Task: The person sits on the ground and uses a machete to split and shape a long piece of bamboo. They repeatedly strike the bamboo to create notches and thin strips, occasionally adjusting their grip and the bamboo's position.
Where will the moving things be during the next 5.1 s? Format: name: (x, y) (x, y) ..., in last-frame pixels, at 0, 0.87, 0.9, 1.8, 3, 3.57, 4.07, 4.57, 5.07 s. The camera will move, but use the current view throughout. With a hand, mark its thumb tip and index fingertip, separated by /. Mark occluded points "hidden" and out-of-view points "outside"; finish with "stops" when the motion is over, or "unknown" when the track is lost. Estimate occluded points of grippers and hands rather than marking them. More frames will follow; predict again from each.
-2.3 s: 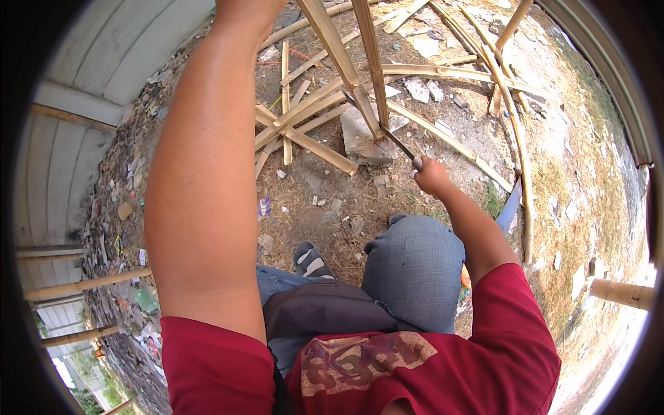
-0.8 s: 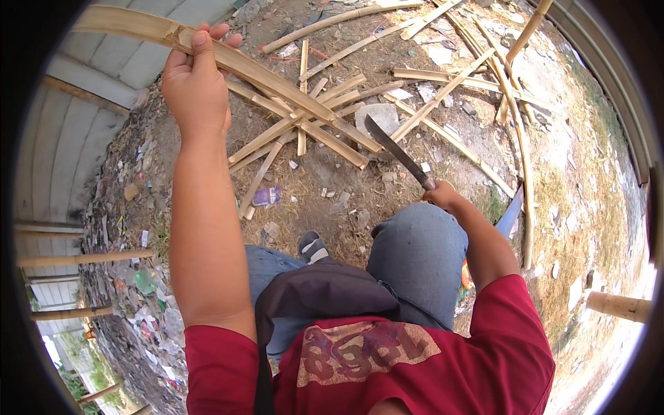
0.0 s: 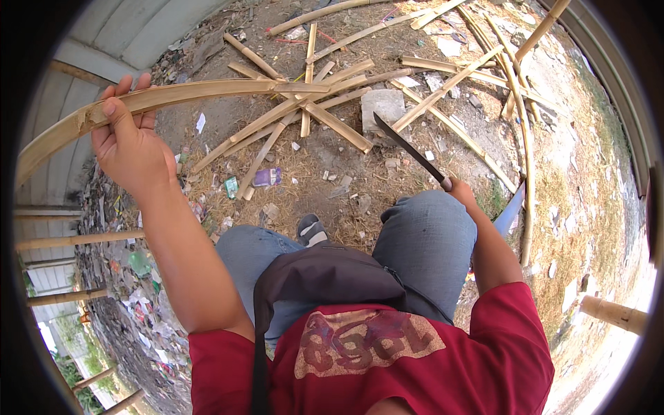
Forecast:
machete with dark blade: (415, 155) (301, 55) (291, 59) (250, 123) (248, 92) (160, 68) (147, 52) (159, 84) (155, 46)
long wide bamboo strip: (171, 94) (130, 215) (129, 216) (140, 162) (133, 170) (137, 96) (138, 86) (147, 119) (186, 99)
left hand: (112, 98)/(121, 89) (73, 257)/(83, 210) (72, 259)/(84, 213) (55, 191)/(76, 162) (52, 195)/(81, 162) (75, 170)/(66, 149) outside unknown
right hand: (443, 193)/(447, 185) (348, 113)/(362, 107) (339, 119)/(353, 112) (290, 170)/(299, 159) (270, 161)/(291, 136) (197, 149)/(216, 117) (191, 148)/(207, 118) (196, 166)/(210, 133) (178, 128)/(206, 92)

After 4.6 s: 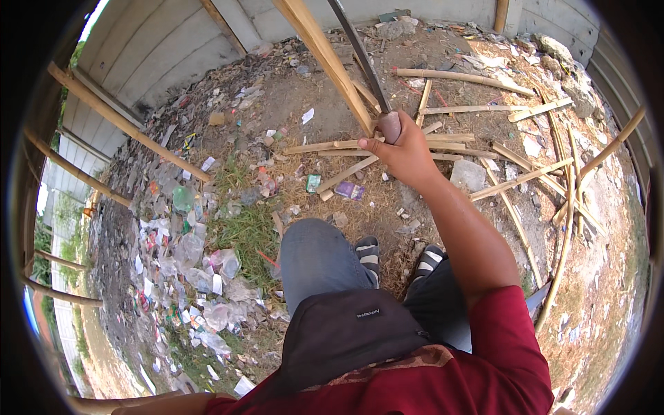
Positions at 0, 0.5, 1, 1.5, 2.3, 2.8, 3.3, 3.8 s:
machete with dark blade: (367, 67) (396, 45) (479, 17) (391, 83) (283, 145) (393, 117) (391, 141) (406, 132)
long wide bamboo strip: (342, 83) (396, 94) (478, 96) (375, 83) (301, 160) (306, 147) (291, 141) (318, 110)
left hand: outside (188, 308)/(200, 286) (357, 301)/(350, 284) outside/(131, 412) (96, 185)/(136, 115) (95, 112)/(109, 119) (134, 57)/(137, 64) (198, 11)/(203, 15)
right hand: (362, 141)/(380, 126) (384, 108)/(406, 99) (455, 125)/(491, 115) (402, 133)/(428, 110) (340, 181)/(350, 157) (420, 173)/(435, 167) (405, 189)/(415, 186) (409, 179)/(416, 177)

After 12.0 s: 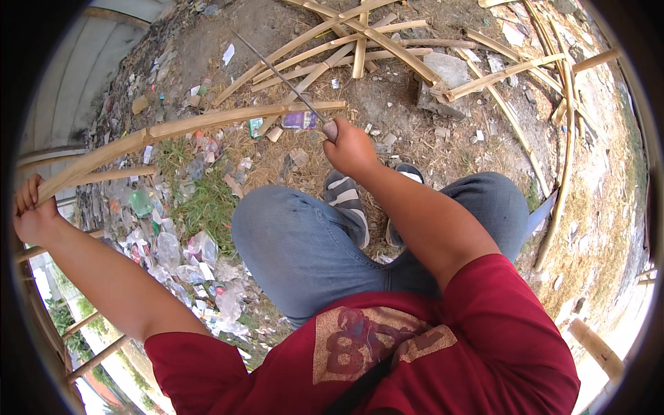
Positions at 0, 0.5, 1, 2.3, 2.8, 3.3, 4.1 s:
machete with dark blade: (290, 86) (330, 104) (329, 108) (261, 105) (312, 100) (358, 123) (397, 27)
long wide bamboo strip: hidden hidden (172, 132) hidden hidden hidden (165, 204)
right hand: (328, 141)/(335, 130) (352, 153)/(359, 149) (354, 154)/(362, 152) (308, 158)/(313, 147) (339, 151)/(344, 143) (364, 164)/(370, 160) (345, 45)/(351, 52)

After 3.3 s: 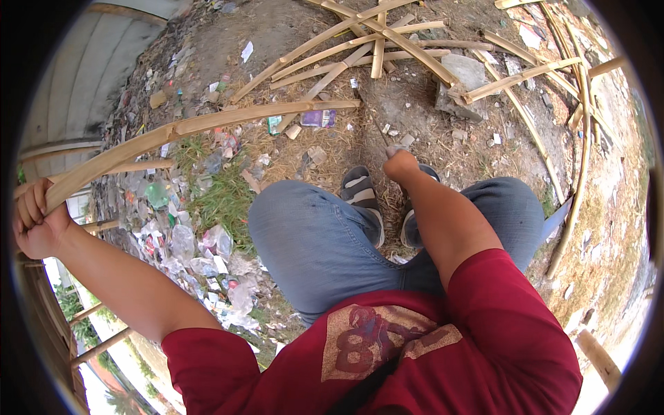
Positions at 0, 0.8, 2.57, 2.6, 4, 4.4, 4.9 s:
machete with dark blade: (378, 122) (417, 28) hidden hidden hidden hidden hidden
long wide bamboo strip: hidden (183, 193) outside outside outside hidden hidden
right hand: (382, 164)/(388, 159) (367, 44)/(372, 52) outside outside unknown

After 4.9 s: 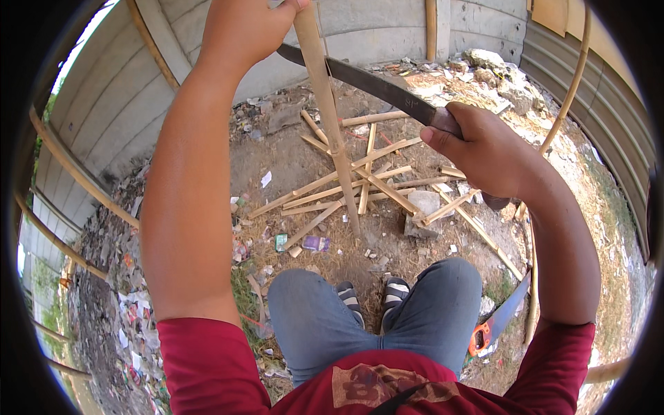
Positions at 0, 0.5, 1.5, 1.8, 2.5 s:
machete with dark blade: (386, 92) (389, 162) (361, 107) (336, 155) (363, 120)
long wide bamboo strip: (331, 124) (315, 135) (298, 133) (297, 135) (302, 143)
left hand: outside (259, 11)/(256, 3) (233, 24)/(226, 18) (231, 23)/(226, 17) (238, 22)/(233, 15)
right hand: (428, 130)/(458, 142) (421, 199)/(436, 202) (372, 161)/(392, 171) (357, 195)/(375, 197) (367, 172)/(388, 179)

